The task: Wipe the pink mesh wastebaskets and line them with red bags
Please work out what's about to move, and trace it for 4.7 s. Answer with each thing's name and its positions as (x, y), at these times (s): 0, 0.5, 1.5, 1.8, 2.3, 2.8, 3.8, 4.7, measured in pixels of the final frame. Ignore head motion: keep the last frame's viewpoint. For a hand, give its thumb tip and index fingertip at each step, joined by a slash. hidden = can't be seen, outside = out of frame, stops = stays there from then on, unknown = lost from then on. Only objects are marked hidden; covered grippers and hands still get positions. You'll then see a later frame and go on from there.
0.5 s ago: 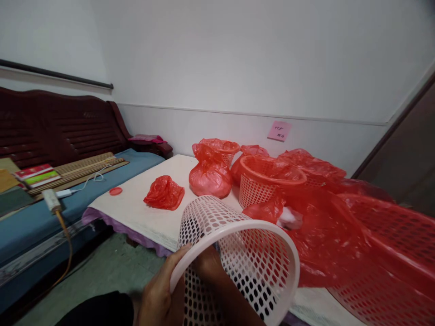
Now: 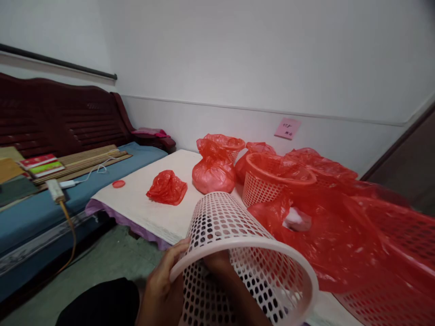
pale pink mesh wastebasket: (237, 259) (232, 252) (223, 257) (224, 255) (231, 248) (224, 255) (233, 260) (229, 254)
blue-grey cleaning cloth: hidden (191, 267) (199, 273) (185, 289) (198, 275) (183, 262) hidden (190, 278)
left hand: (182, 263)/(189, 244) (180, 265)/(183, 243) (179, 246)/(173, 234) (178, 245)/(174, 233) (177, 259)/(179, 241) (170, 283)/(175, 273) (177, 279)/(180, 269) (176, 239)/(179, 227)
right hand: (206, 238)/(202, 232) (200, 278)/(190, 266) (216, 292)/(205, 285) (192, 310)/(185, 307) (189, 299)/(187, 282) (187, 288)/(179, 271) unknown

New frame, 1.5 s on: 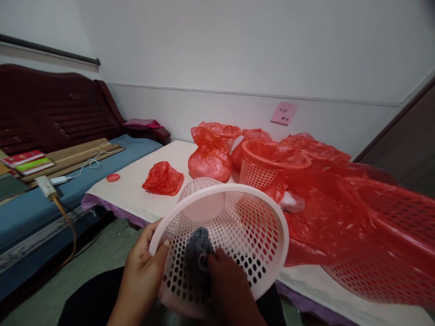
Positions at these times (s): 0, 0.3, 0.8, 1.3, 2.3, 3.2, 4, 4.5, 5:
pale pink mesh wastebasket: (219, 240) (220, 239) (227, 231) (221, 239) (229, 243) (225, 237) (225, 241) (232, 246) (232, 247)
blue-grey cleaning cloth: (198, 256) (185, 272) (196, 258) (181, 248) hidden (189, 261) (186, 248) (190, 236) (196, 246)
left hand: (174, 233)/(169, 222) (173, 232)/(169, 221) (174, 244)/(176, 228) (169, 267)/(175, 258) (175, 263)/(178, 254) (173, 226)/(176, 216) (170, 255)/(177, 253) (178, 260)/(182, 258) (176, 258)/(180, 245)
right hand: (214, 272)/(204, 266) (191, 289)/(185, 287) (188, 280)/(186, 265) (186, 270)/(178, 255) unknown

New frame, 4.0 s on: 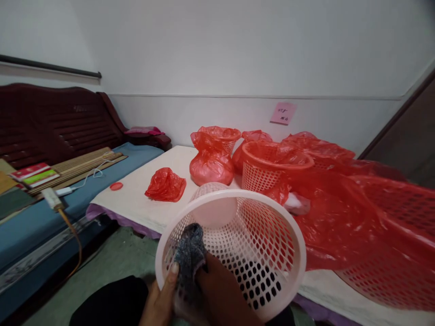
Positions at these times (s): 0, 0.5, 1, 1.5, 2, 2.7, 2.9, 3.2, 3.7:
pale pink mesh wastebasket: (230, 247) (238, 253) (237, 254) (235, 251) (232, 247) (225, 239) (229, 244) (237, 248) (237, 251)
blue-grey cleaning cloth: (190, 256) (195, 243) (200, 254) (206, 265) (213, 278) (189, 253) (193, 253) (215, 242) hidden
left hand: (175, 265)/(182, 262) (183, 270)/(187, 267) (181, 268)/(184, 254) (176, 252)/(177, 244) (175, 238)/(179, 233) (181, 263)/(190, 260) (180, 261)/(185, 255) (190, 263)/(195, 254) (189, 267)/(193, 258)
right hand: (202, 280)/(190, 267) (201, 246)/(195, 233) unknown

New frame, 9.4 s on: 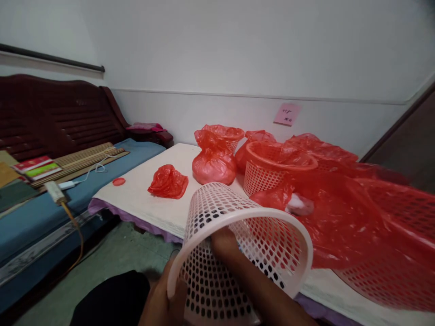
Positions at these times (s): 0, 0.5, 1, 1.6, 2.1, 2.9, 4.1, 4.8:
pale pink mesh wastebasket: (235, 251) (226, 249) (222, 245) (219, 229) (231, 248) (234, 249) (226, 231) (220, 252)
blue-grey cleaning cloth: hidden hidden (221, 282) (189, 251) (208, 246) hidden (199, 268) (206, 237)
left hand: (182, 270)/(186, 257) (171, 259)/(173, 255) (166, 239)/(168, 233) (182, 264)/(185, 261) (181, 264)/(183, 259) (182, 273)/(182, 261) (183, 248)/(177, 236) (164, 260)/(165, 256)

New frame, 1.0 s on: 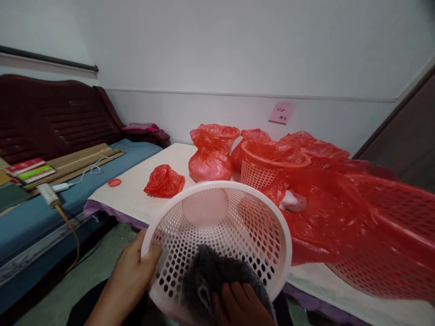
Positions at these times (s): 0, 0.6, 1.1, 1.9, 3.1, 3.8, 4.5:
pale pink mesh wastebasket: (216, 243) (213, 227) (225, 245) (228, 246) (220, 229) (214, 249) (219, 248)
blue-grey cleaning cloth: (216, 279) (184, 250) (204, 244) hidden (194, 266) (202, 236) (194, 238)
left hand: (161, 238)/(163, 232) (176, 262)/(180, 259) (175, 262)/(178, 257) (176, 272)/(177, 260) (177, 247)/(172, 235) (158, 258)/(159, 255) (165, 267)/(169, 257)
right hand: (219, 299)/(214, 293) (185, 288)/(185, 277) (216, 261)/(211, 263) (200, 243)/(195, 236) (200, 284)/(198, 284) (213, 245)/(209, 245) (198, 254)/(194, 248)

